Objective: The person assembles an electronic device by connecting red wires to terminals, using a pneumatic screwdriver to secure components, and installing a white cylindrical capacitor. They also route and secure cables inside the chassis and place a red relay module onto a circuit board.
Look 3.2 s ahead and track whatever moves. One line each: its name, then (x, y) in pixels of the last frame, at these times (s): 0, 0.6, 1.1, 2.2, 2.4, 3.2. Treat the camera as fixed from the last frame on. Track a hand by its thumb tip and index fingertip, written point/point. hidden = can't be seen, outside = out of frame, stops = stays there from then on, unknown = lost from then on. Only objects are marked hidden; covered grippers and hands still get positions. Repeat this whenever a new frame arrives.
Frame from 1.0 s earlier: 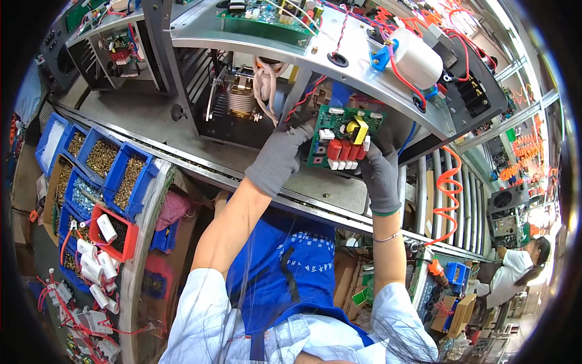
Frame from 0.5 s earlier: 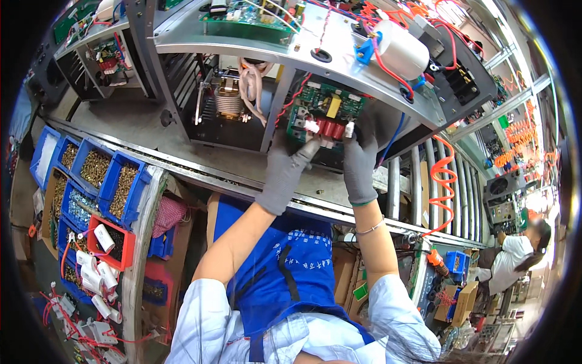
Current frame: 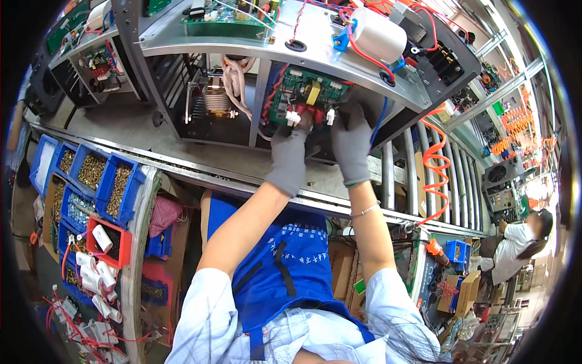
green circuit board with red capacitors: (309, 100) (310, 103) (320, 106) stops
red wire with ring terminal: (348, 84) (339, 84) (356, 114) (363, 118) (366, 121) (376, 106)
left hand: (306, 115)/(301, 115) (316, 115)/(309, 123) (319, 120)/(329, 136) (329, 148)/(333, 152) (323, 145)/(325, 144) (141, 169)/(134, 157)
right hand: (339, 114)/(343, 108) (368, 87)/(357, 83) (366, 105)/(355, 115) (348, 142)/(344, 138) (348, 145)/(348, 140) (301, 179)/(297, 190)

